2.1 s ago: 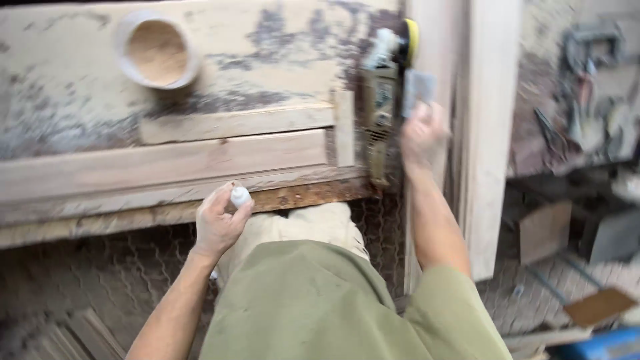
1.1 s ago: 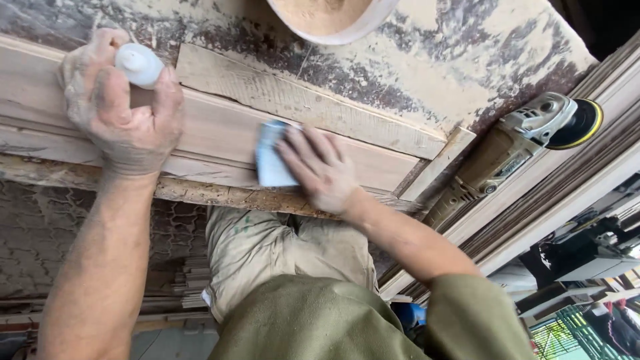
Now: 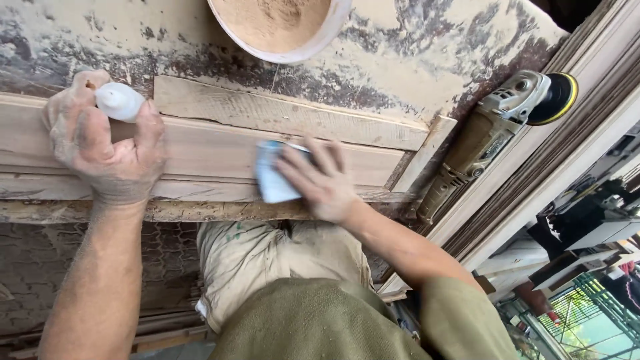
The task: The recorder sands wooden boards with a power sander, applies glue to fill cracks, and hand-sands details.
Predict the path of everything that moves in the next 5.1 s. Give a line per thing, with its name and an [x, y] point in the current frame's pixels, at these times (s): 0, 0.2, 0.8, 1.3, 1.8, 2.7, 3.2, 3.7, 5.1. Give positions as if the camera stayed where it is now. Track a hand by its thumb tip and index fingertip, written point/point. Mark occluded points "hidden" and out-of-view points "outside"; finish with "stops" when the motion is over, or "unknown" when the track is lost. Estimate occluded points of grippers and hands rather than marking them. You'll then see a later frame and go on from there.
small white glue bottle: [120, 102] [133, 97] [216, 193] [283, 190] [287, 187] [75, 164] [50, 199] outside outside
folded blue sandpaper: [279, 171] [299, 171] [273, 180] [381, 174] [385, 176] [244, 165] [355, 185] [9, 186] [575, 219]
left hand: [141, 92]/[109, 88] [154, 94]/[129, 84] [244, 201]/[220, 191] [307, 201]/[286, 203] [310, 197]/[291, 200] [95, 201]/[74, 201] [37, 227]/[25, 234] outside outside
right hand: [284, 166]/[271, 154] [302, 173]/[296, 157] [289, 186]/[271, 165] [383, 180]/[385, 160] [386, 180]/[389, 162] [269, 178]/[259, 152] [344, 197]/[350, 174] [70, 210]/[16, 166] [510, 236]/[511, 223]

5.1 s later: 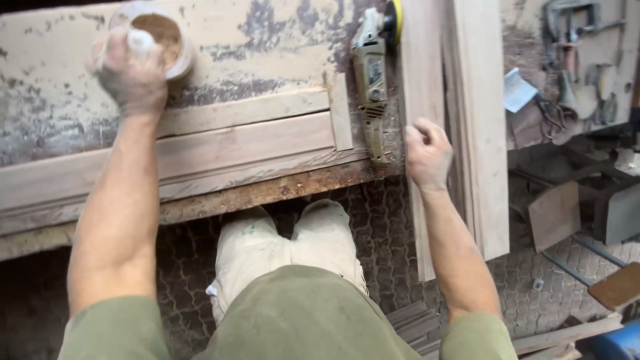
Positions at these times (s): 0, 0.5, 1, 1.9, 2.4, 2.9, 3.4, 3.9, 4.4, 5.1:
power sander with yellow-rimmed disc: [373, 78] [374, 74] [184, 231] outside outside [97, 211] [33, 227] [243, 180] [217, 183] [210, 188]
left hand: [152, 45]/[137, 36] [200, 250]/[192, 247] [201, 254]/[191, 225] outside outside [122, 232]/[80, 222] [79, 232]/[34, 236] [257, 198]/[219, 185] [244, 197]/[198, 188] [241, 202]/[197, 195]
right hand: [416, 127]/[418, 121] [358, 90]/[378, 74] [193, 275]/[194, 219] outside [178, 200]/[192, 169] [241, 187]/[244, 160] [333, 159]/[353, 124] [335, 154]/[348, 124] [349, 150]/[353, 129] [351, 151]/[354, 130]

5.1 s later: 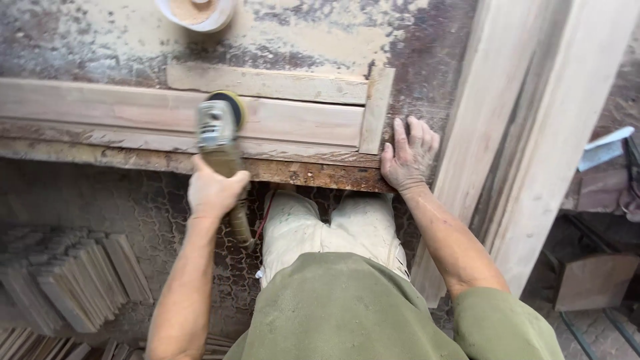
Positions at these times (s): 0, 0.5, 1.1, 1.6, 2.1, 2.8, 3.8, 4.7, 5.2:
power sander with yellow-rimmed disc: [221, 155] [326, 168] [289, 159] [160, 162] [184, 163] [138, 147] [3, 142] outside [27, 142]
left hand: [250, 176]/[209, 159] [322, 193]/[299, 169] [290, 190]/[266, 167] [179, 186]/[148, 173] [206, 188]/[172, 170] [144, 174]/[120, 157] [21, 169]/[0, 150] outside [43, 169]/[19, 149]
right hand: [385, 143]/[394, 119] [382, 138]/[390, 113] [383, 141]/[389, 117] [370, 141]/[376, 114] [373, 141]/[381, 115] [296, 133]/[319, 107] [281, 117]/[309, 92] [281, 115]/[310, 90] [275, 112]/[304, 86]

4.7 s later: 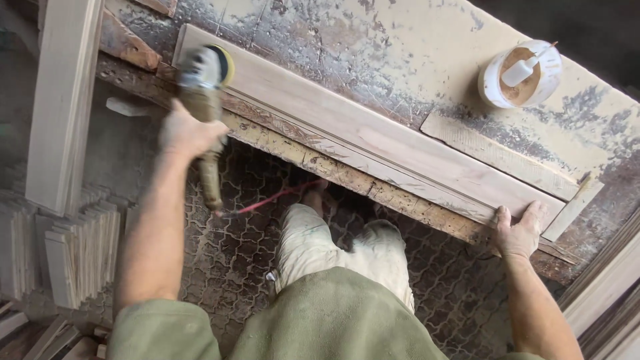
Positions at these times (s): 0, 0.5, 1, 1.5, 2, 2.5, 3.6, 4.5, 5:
power sander with yellow-rimmed disc: [200, 105] [322, 145] [366, 169] [157, 103] [330, 164] [263, 116] [572, 304] outside outside
left hand: [218, 130]/[192, 113] [318, 173]/[295, 142] [349, 191]/[338, 158] [184, 129]/[157, 114] [327, 193]/[302, 163] [269, 146]/[250, 134] [528, 306]/[520, 277] outside [415, 308]/[398, 276]
right hand: [504, 210]/[539, 203] [500, 205]/[541, 200] [501, 208]/[538, 201] [503, 209]/[538, 201] [501, 208]/[541, 199] [499, 221]/[535, 212] [520, 300]/[515, 280] outside [569, 325]/[573, 328]

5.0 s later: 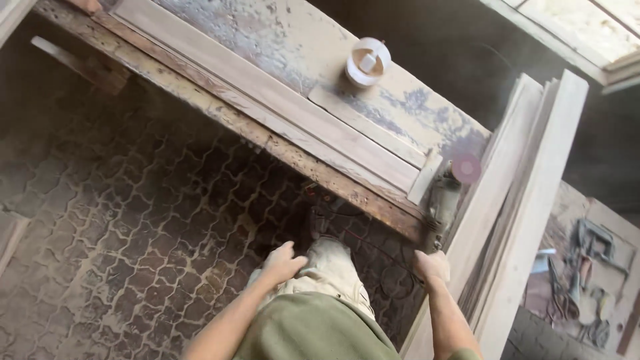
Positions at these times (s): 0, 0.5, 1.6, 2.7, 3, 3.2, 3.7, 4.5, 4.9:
long pale wooden board: [270, 100] [270, 100] [181, 79] outside outside outside outside hidden hidden
left hand: [303, 260]/[289, 244] [221, 279]/[215, 286] [100, 125]/[80, 118] outside outside outside outside [129, 109]/[138, 102] [163, 208]/[181, 201]
right hand: [419, 254]/[425, 263] [373, 208]/[386, 214] [228, 86]/[250, 94] outside [87, 8]/[32, 2] outside outside [183, 231]/[205, 244] [105, 313]/[110, 323]

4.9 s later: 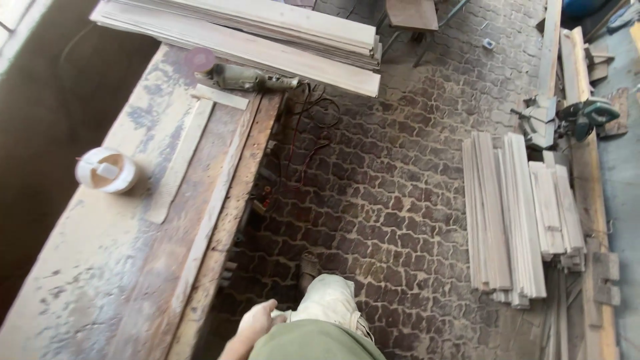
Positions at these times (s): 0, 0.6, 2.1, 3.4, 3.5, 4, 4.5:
small white glue bottle: [106, 171] [106, 171] [106, 171] [106, 171] [106, 171] [106, 171] [157, 178]
long pale wooden board: [275, 15] [275, 15] outside [187, 214] [191, 210] [186, 194] [211, 167]
left hand: [281, 319]/[273, 306] [309, 195]/[299, 189] [296, 143]/[289, 152] [170, 295]/[154, 289] [164, 293]/[154, 285] [183, 211]/[173, 218] [142, 126]/[130, 133]
right hand: [375, 353]/[382, 348] [346, 198]/[349, 193] [334, 29]/[325, 4] [216, 160]/[194, 157] [217, 158]/[193, 155] [245, 138]/[231, 128] [272, 71]/[268, 51]

